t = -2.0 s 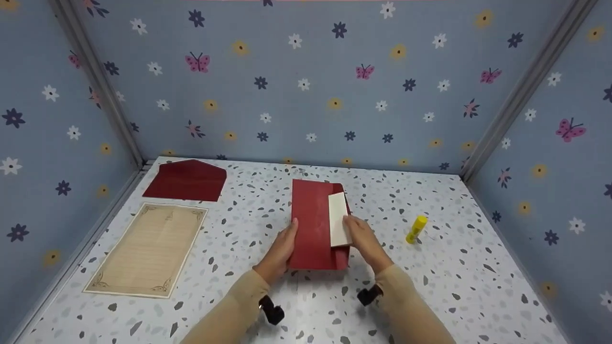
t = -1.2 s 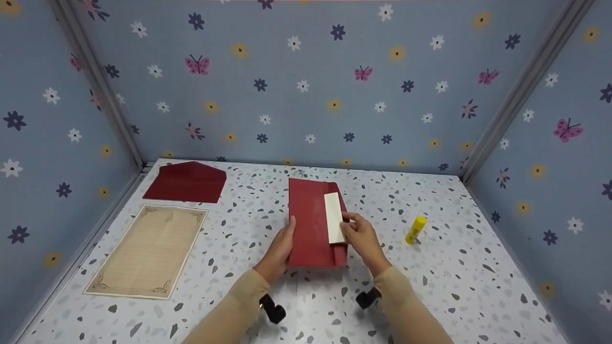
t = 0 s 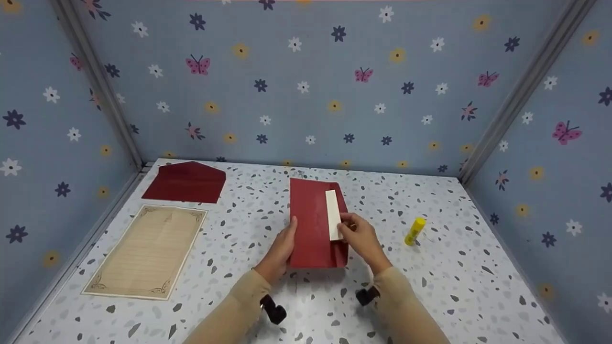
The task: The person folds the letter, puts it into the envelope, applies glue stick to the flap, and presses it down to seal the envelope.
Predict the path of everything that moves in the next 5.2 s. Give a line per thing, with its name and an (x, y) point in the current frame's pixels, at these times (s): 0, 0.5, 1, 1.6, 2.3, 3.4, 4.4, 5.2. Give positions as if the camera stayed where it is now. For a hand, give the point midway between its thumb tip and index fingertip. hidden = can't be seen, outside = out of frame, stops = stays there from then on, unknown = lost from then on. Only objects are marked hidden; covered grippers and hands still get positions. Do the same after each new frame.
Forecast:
red envelope: (315, 225) (316, 225) (319, 227) (319, 228) (309, 219) (317, 226) (323, 240) (322, 247)
left hand: (293, 214) (296, 216) (298, 217) (299, 218) (295, 217) (271, 204) (277, 234) (280, 247)
right hand: (331, 214) (325, 220) (327, 220) (325, 221) (329, 217) (340, 238) (353, 231) (350, 241)

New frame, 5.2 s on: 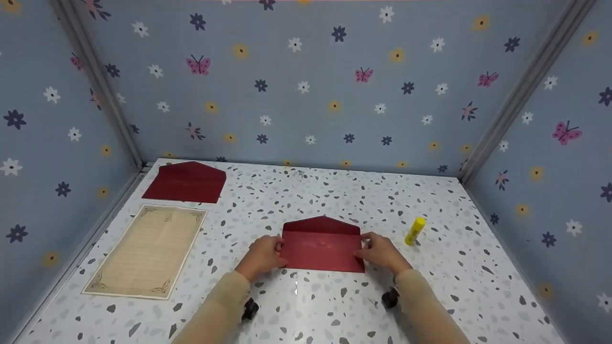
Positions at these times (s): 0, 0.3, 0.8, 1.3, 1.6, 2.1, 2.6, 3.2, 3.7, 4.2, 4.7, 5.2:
yellow glue stick: (414, 232) (414, 232) (414, 232) (414, 232) (414, 234) (414, 234) (407, 237) (380, 248) (354, 262) (342, 265) stops
yellow glue stick cap: (420, 223) (420, 223) (420, 223) (420, 223) (420, 223) (420, 224) (412, 223) (376, 232) (344, 251) (331, 261) (329, 263) (326, 263)
left hand: (280, 247) (284, 251) (284, 254) (284, 253) (285, 253) (284, 254) (283, 253) (301, 239) (324, 247) (327, 258) (325, 261) (322, 260)
right hand: (350, 241) (350, 241) (366, 221) (407, 203) (410, 213) (406, 225) (397, 225) (367, 236) (339, 254) (323, 262) stops

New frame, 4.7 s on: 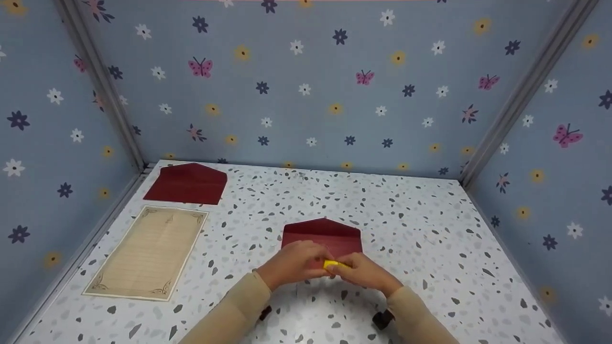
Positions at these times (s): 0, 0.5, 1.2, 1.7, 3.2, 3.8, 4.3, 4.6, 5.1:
yellow glue stick: (342, 267) (338, 268) (347, 268) (351, 256) (331, 245) (328, 240) stops
yellow glue stick cap: (330, 265) (327, 265) (314, 256) (298, 252) (300, 245) (297, 241) stops
left hand: (326, 263) (323, 262) (315, 252) (301, 248) (315, 238) (310, 232) stops
right hand: (321, 266) (323, 267) (334, 259) (339, 246) (337, 243) (333, 240) stops

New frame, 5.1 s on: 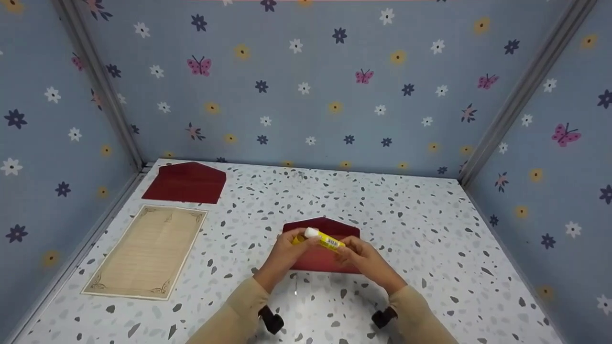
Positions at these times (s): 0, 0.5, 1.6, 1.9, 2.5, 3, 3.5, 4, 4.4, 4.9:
yellow glue stick: (326, 240) (330, 239) (348, 235) (353, 236) (348, 233) (345, 232) (331, 235) (320, 234) (329, 236) (318, 237)
yellow glue stick cap: (297, 240) (300, 241) (288, 265) stops
left hand: (312, 231) (315, 232) (293, 263) stops
right hand: (331, 243) (328, 236) (345, 226) (347, 222) (340, 222) (336, 223) (320, 225) (311, 225) (319, 228) (309, 230)

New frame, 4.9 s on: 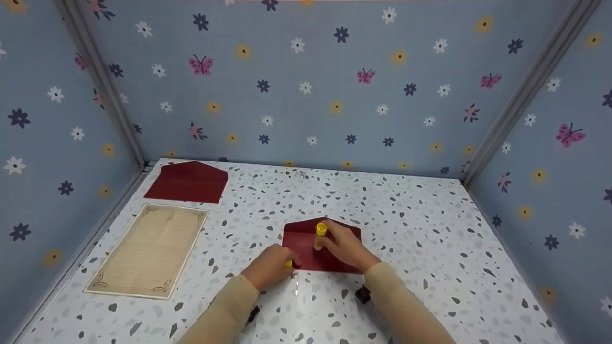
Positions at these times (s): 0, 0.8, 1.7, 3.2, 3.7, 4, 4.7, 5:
yellow glue stick: (319, 237) (345, 234) (353, 235) (301, 231) (291, 230) (293, 231) (320, 233) (330, 235)
right hand: (311, 229) (336, 226) (343, 227) (291, 224) (283, 223) (285, 223) (312, 225) (322, 227)

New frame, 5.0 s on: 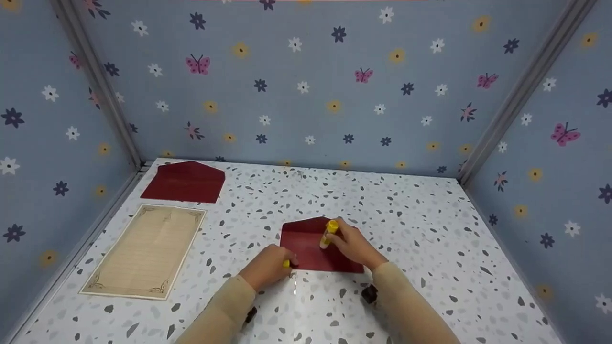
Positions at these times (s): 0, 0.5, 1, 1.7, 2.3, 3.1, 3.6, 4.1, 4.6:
yellow glue stick: (328, 234) (339, 234) (348, 231) (348, 226) (330, 231) (324, 233) stops
yellow glue stick cap: (286, 263) (287, 263) (287, 263) (289, 248) (298, 240) (297, 236) stops
left hand: (288, 263) (289, 263) (289, 263) (296, 241) (312, 229) stops
right hand: (320, 226) (332, 225) (340, 222) (344, 217) (332, 227) (327, 235) stops

